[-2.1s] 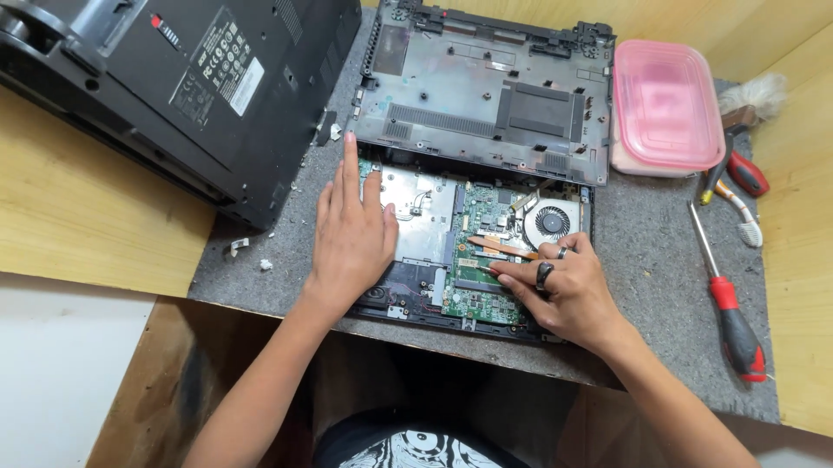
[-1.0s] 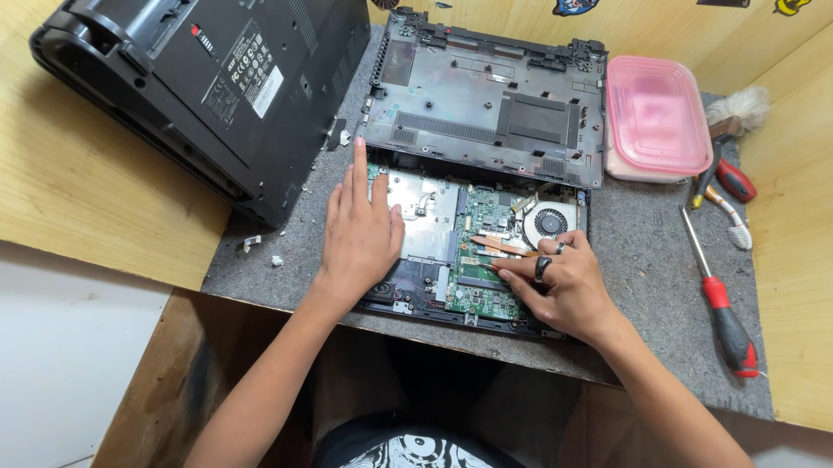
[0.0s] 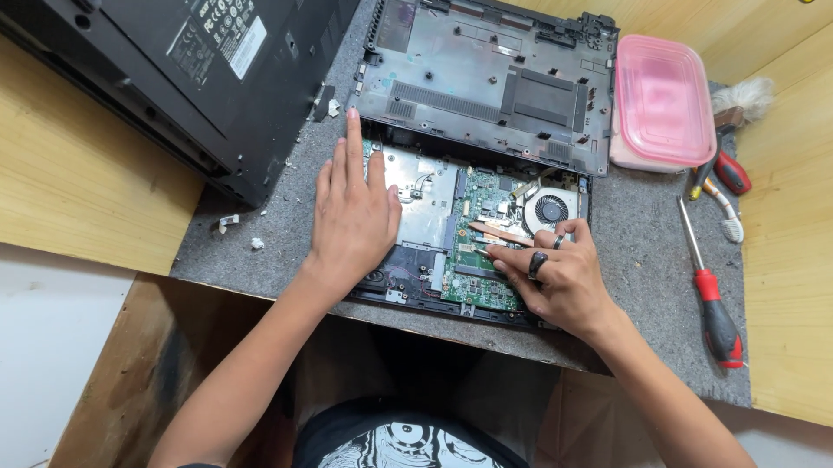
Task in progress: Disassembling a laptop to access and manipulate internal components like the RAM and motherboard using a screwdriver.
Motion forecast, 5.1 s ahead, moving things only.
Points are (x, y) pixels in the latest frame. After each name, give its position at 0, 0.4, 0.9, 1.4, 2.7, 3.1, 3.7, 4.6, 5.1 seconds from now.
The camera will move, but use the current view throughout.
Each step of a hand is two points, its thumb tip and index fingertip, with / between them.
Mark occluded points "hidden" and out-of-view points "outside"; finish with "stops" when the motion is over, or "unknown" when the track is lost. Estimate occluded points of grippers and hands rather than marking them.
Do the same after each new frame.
small red-handled screwdriver: (495, 255) (493, 256) (491, 257) (485, 260) (480, 257) (483, 259) (487, 261) (484, 263) (478, 262)
left hand: (391, 190)/(377, 159) (390, 192)/(376, 160) (385, 192)/(371, 159) (391, 191)/(374, 155) (386, 196)/(370, 162) (386, 199)/(372, 163) (391, 205)/(376, 163) (397, 206)/(379, 163) (400, 203)/(378, 157)
right hand: (498, 260)/(492, 254) (496, 257)/(487, 248) (495, 262)/(490, 257) (490, 267)/(483, 253) (484, 258)/(477, 251) (490, 262)/(481, 255) (494, 264)/(484, 258) (491, 267)/(483, 259) (481, 267)/(475, 256)

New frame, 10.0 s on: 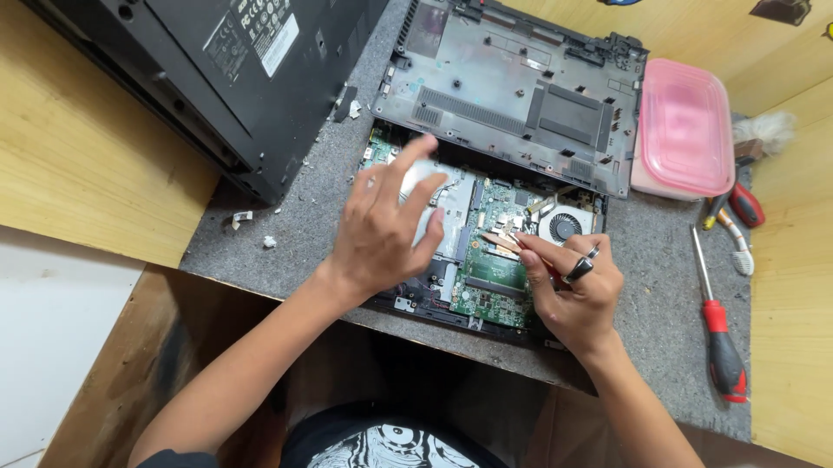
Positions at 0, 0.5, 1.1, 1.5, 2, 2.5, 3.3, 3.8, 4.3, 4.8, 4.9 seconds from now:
small red-handled screwdriver: (536, 257) (553, 262) (610, 250) (661, 251) (647, 256) (648, 257) (647, 249) (662, 251) (655, 252) stops
left hand: (441, 209)/(444, 177) (522, 237)/(535, 239) (458, 83)/(444, 122) (429, 62)/(442, 78) (433, 97)/(402, 61) (435, 76)/(404, 76) (414, 73)/(409, 66) (418, 75)/(432, 89) (424, 86)/(446, 88) (442, 116)/(459, 96) (446, 116)/(461, 97)
right hand: (527, 252)/(524, 239) (540, 259)/(542, 241) (593, 234)/(595, 219) (658, 231)/(658, 213) (640, 234)/(640, 216) (641, 236)/(640, 218) (636, 234)/(635, 221) (651, 233)/(647, 221) (648, 238)/(643, 225) stops

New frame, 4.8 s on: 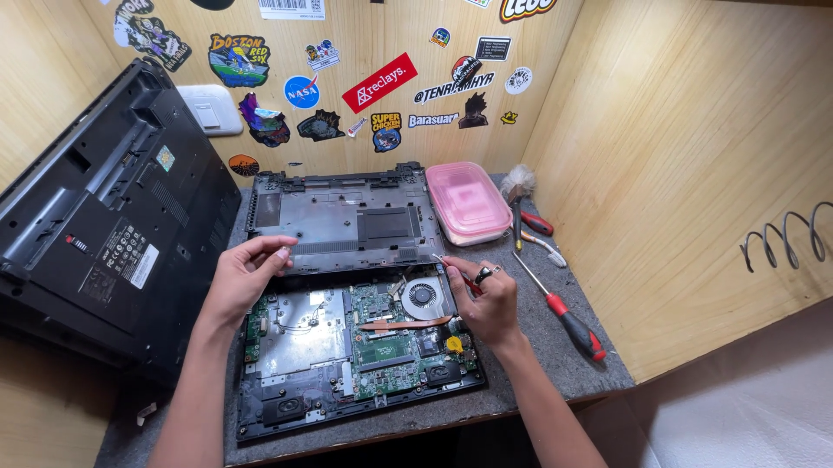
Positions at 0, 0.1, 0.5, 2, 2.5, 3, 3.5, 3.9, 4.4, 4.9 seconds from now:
small red-handled screwdriver: (461, 276) (461, 276) (461, 277) (453, 258) (451, 258) (450, 257) (452, 260) (449, 264) stops
left hand: (286, 253)/(293, 237) (288, 252)/(294, 237) (286, 246)/(291, 236) (289, 245)/(296, 240) (286, 247)/(296, 239) (282, 251)/(295, 242) (287, 258)/(302, 247) (311, 253)/(316, 269) (319, 257)/(321, 268) (257, 319)/(268, 303)
right hand: (451, 269)/(446, 263) (451, 270)/(446, 263) (451, 270)/(445, 263) (459, 269)/(451, 245) (457, 269)/(452, 242) (458, 270)/(453, 243) (459, 268)/(452, 243) (456, 272)/(447, 249) stops

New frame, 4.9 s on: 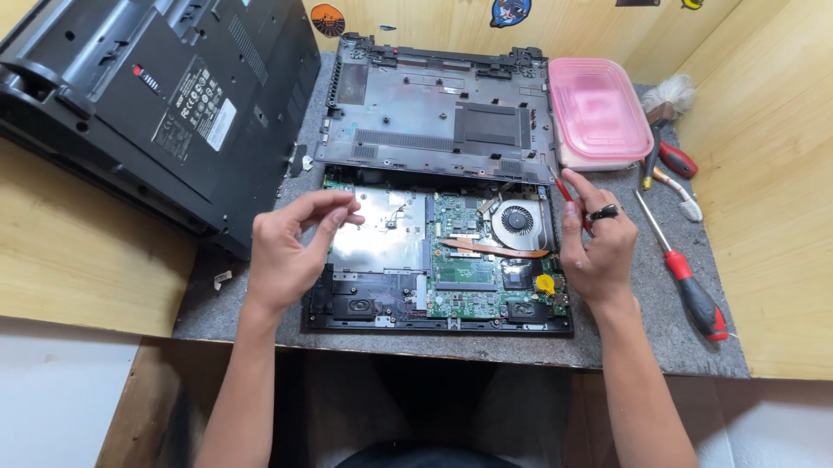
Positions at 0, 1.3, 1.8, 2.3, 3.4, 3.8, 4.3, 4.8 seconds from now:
small red-handled screwdriver: (566, 194) (520, 283) (515, 282) (512, 277) (508, 276) (509, 277) (538, 274) (515, 283)
left hand: (343, 213)/(357, 198) (289, 278)/(304, 257) (310, 276)/(312, 256) stops
right hand: (577, 202)/(566, 173) (524, 290)/(519, 279) (519, 287)/(518, 278) (514, 282)/(523, 290) (513, 287)/(524, 299) (516, 287)/(525, 293) (532, 274)/(529, 261) (519, 282)/(512, 273)

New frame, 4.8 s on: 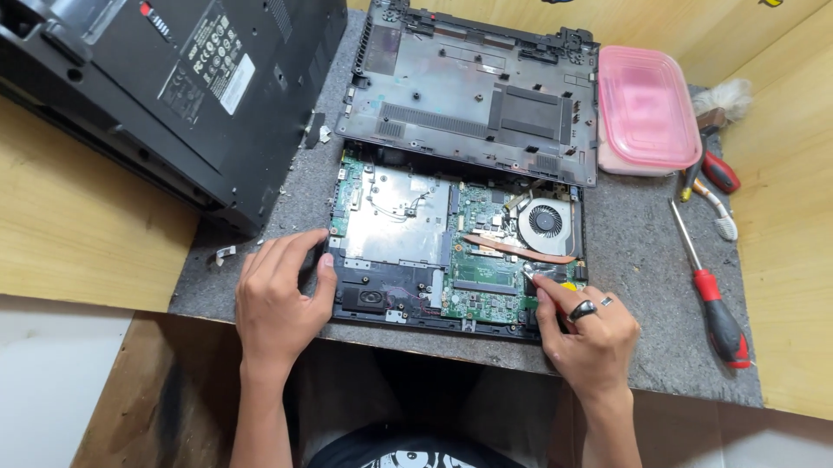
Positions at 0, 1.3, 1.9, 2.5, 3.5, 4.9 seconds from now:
right hand: (545, 288)/(539, 278) (537, 299)/(537, 276) (538, 304)/(535, 278) (540, 304)/(534, 276) (546, 299)/(532, 282) (538, 298)/(528, 287)

